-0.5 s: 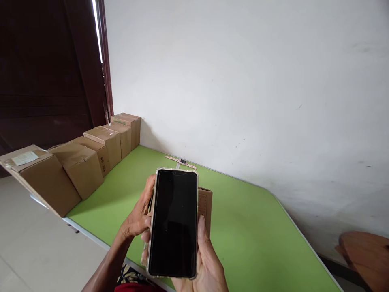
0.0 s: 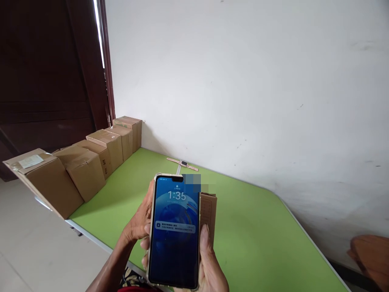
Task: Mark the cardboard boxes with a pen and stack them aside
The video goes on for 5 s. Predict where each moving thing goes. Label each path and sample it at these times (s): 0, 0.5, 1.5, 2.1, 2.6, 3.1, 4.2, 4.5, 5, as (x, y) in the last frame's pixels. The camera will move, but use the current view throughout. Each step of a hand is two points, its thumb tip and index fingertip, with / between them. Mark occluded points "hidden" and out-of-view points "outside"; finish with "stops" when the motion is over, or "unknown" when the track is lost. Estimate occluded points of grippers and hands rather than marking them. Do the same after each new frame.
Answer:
cardboard box with green print: hidden (214, 234) (205, 239) (284, 222) (320, 219) (299, 193) (279, 181) stops
cardboard box with white label: (44, 182) (44, 182) (44, 182) (44, 182) (44, 182) (44, 182) (44, 182) (44, 182) (73, 208)
smartphone in clear case: (175, 231) (258, 266) (213, 256) (203, 255) stops
right hand: (201, 222)/(161, 221) (294, 263)/(241, 243) (219, 251)/(220, 259) (294, 270)/(280, 225) (311, 244)/(343, 242) (269, 226)/(279, 230) unknown

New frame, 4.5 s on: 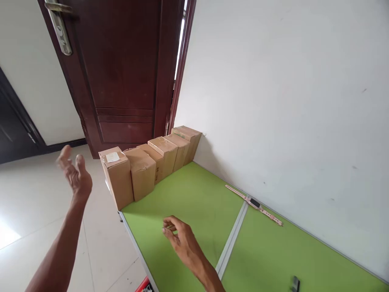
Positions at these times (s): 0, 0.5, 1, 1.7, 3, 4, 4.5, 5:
cardboard box with white label: (117, 177) (142, 214) outside outside outside outside outside outside
left hand: (84, 153)/(67, 144) (126, 223)/(134, 219) (196, 283)/(206, 247) outside/(232, 252) outside/(238, 228) outside/(231, 245) outside/(260, 267) outside
right hand: (163, 225)/(161, 221) (135, 254)/(157, 210) outside outside outside/(287, 288) outside outside outside

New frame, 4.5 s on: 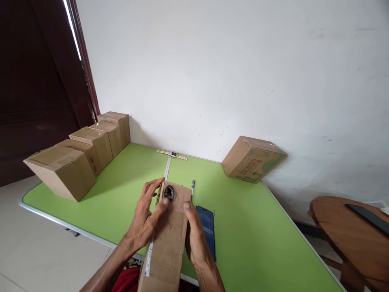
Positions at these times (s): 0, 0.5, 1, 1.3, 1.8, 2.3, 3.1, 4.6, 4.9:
cardboard box with white label: (167, 235) (170, 249) (166, 247) (165, 243) (166, 252) (164, 250) (164, 240) (168, 241) (161, 240)
black and clear pen: (192, 190) (192, 190) (192, 190) (190, 189) (201, 212) (193, 212) (184, 183) (191, 183) (191, 183)
smartphone in clear case: (207, 231) (207, 231) (207, 231) (207, 231) (207, 231) (207, 231) (207, 231) (221, 232) (187, 232)
left hand: (165, 197)/(165, 180) (168, 206)/(168, 198) (165, 216)/(163, 196) (166, 217)/(163, 193) (168, 223)/(165, 194) (168, 222)/(164, 193) (164, 217)/(159, 192) (169, 217)/(164, 192) (167, 229)/(163, 195)
right hand: (185, 201)/(175, 191) (173, 206)/(177, 196) (191, 187)/(193, 191) (186, 181)/(188, 184) (190, 206)/(186, 207) (182, 210)/(178, 211) (179, 180)/(182, 182) (220, 231)/(208, 225) (210, 218)/(172, 231)

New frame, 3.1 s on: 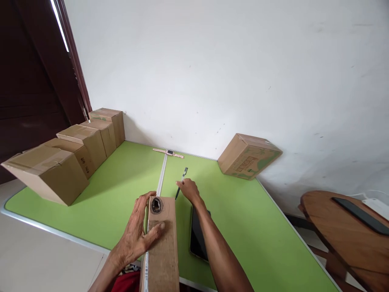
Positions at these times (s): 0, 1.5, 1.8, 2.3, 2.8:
cardboard box with white label: (162, 245) (166, 246) (159, 246) (154, 242) (158, 250)
smartphone in clear case: (198, 235) (220, 234) (186, 237) (181, 237) (187, 239)
left hand: (161, 220)/(156, 193) (166, 220)/(161, 193) (165, 233)/(160, 197) (157, 237)/(155, 199) (162, 230)/(159, 196)
right hand: (176, 179)/(179, 180) (219, 234)/(207, 226) (210, 222)/(170, 237) (200, 219)/(165, 226) (211, 225)/(171, 231)

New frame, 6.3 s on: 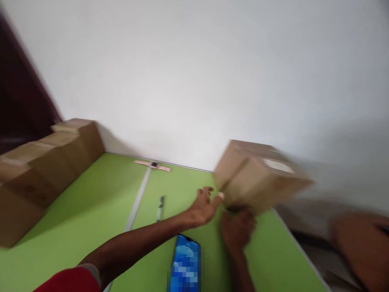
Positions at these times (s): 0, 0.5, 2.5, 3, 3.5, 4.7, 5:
plain taped cardboard box: (19, 207) (19, 207) (78, 218) (87, 222) (99, 257) outside outside
left hand: (220, 194)/(215, 189) outside unknown

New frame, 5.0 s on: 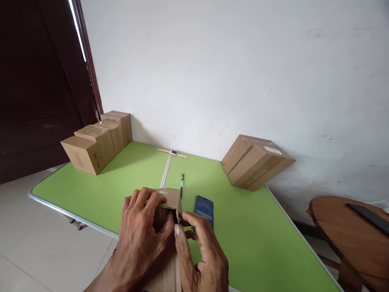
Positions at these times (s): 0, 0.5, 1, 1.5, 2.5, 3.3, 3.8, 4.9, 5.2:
plain taped cardboard box: (165, 239) (170, 243) (163, 229) (161, 225) (169, 231) (169, 227) (163, 236) (140, 234) (141, 238)
black and clear pen: (182, 186) (182, 186) (182, 185) (213, 182) (225, 203) (186, 184) (181, 190) stops
smartphone in clear case: (204, 214) (204, 214) (204, 214) (204, 214) (204, 214) (204, 214) (202, 214) (179, 237) (172, 236)
left hand: (164, 211)/(166, 207) (169, 230)/(179, 214) (151, 209)/(159, 192) (159, 204)/(165, 194) (168, 211)/(174, 200) (164, 213)/(168, 198) (161, 213)/(165, 199) (153, 203)/(161, 193) (157, 211)/(165, 199)
right hand: (182, 228)/(178, 217) (189, 234)/(183, 219) (180, 175)/(183, 180) (200, 184)/(197, 187) (194, 216)/(189, 217) (177, 195)/(181, 195) (196, 223)/(208, 225) (203, 223)/(150, 239) (195, 225)/(145, 238)

